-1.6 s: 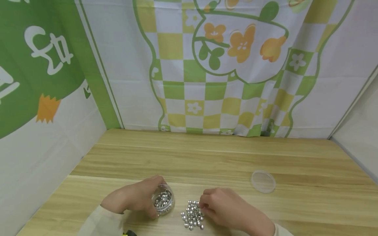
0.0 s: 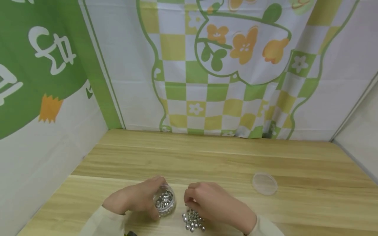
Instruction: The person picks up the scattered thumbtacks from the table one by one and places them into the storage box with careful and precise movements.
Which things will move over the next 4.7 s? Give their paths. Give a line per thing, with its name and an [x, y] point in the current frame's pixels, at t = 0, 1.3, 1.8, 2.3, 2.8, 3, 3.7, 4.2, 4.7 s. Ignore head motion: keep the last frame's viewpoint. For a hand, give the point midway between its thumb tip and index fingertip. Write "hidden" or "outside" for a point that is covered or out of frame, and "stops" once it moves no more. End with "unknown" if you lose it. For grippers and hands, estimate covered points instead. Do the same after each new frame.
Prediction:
clear round storage box: [164, 201] [164, 200] [165, 201] [165, 201] [165, 201] [164, 201] [165, 202] [166, 199] [171, 191]
silver thumbtack: hidden [199, 194] [199, 191] [203, 190] [207, 189] [208, 188] hidden hidden hidden
left hand: [158, 204] [158, 204] [158, 204] [159, 204] [158, 204] [157, 204] [158, 203] [161, 201] [167, 189]
right hand: [183, 202] [194, 192] [194, 192] [197, 194] [200, 195] [197, 191] [160, 187] [168, 185] [193, 198]

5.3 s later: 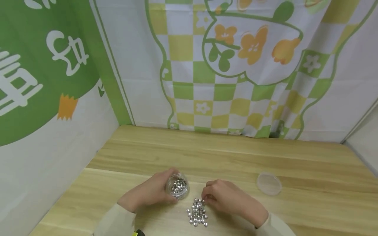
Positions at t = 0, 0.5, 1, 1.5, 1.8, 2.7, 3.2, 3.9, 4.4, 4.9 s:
silver thumbtack: [203, 201] [201, 201] [194, 189] [175, 181] hidden hidden hidden hidden hidden hidden
silver thumbtack: hidden hidden hidden hidden hidden hidden hidden hidden [199, 199] [193, 185]
right hand: [199, 198] [197, 200] [188, 187] [169, 179] [173, 176] [176, 176] [186, 182] [195, 196] [196, 198] [190, 184]

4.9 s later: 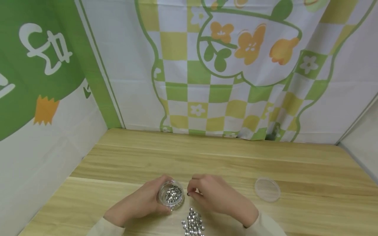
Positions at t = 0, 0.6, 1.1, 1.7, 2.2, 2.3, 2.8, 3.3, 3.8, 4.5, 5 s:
silver thumbtack: [188, 194] [170, 189] hidden hidden hidden hidden hidden hidden hidden hidden hidden
silver thumbtack: hidden hidden hidden hidden hidden hidden hidden hidden [198, 213] [175, 187] hidden
right hand: [185, 192] [167, 189] [168, 189] [169, 190] [173, 194] [177, 196] [194, 206] [195, 213] [196, 210] [172, 186] [170, 186]

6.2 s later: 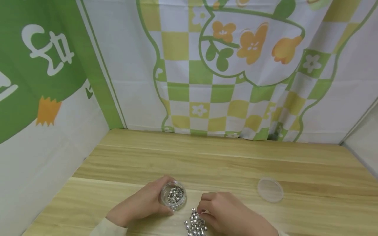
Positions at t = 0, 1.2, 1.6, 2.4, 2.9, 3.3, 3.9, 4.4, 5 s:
silver thumbtack: hidden hidden [184, 199] [171, 188] hidden hidden hidden hidden hidden
right hand: [194, 213] [199, 221] [181, 199] [167, 186] [166, 186] [167, 187] [177, 192] [186, 198] [188, 207]

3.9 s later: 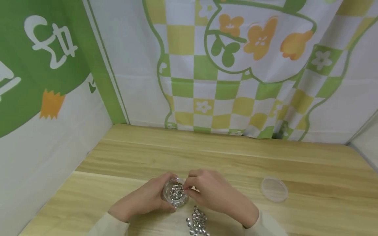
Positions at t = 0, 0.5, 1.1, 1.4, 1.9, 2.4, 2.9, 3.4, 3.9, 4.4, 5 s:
silver thumbtack: hidden hidden hidden [195, 208] [194, 199] [173, 185] hidden hidden hidden hidden hidden
right hand: [179, 190] [189, 196] [191, 204] [191, 205] [190, 197] [170, 184] [169, 183] [169, 184] [169, 185] [175, 186] [195, 210]

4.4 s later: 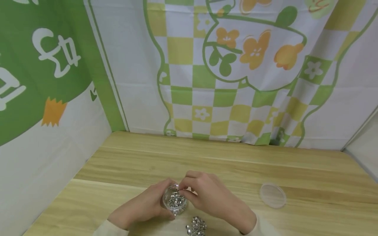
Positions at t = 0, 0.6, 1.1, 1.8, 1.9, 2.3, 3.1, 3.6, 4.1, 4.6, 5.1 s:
silver thumbtack: hidden hidden hidden hidden [204, 220] [202, 211] [175, 191] hidden hidden hidden hidden
right hand: [175, 191] [195, 215] [202, 222] [203, 220] [202, 218] [198, 208] [171, 191] [169, 191] [172, 194] [191, 207] [199, 212]

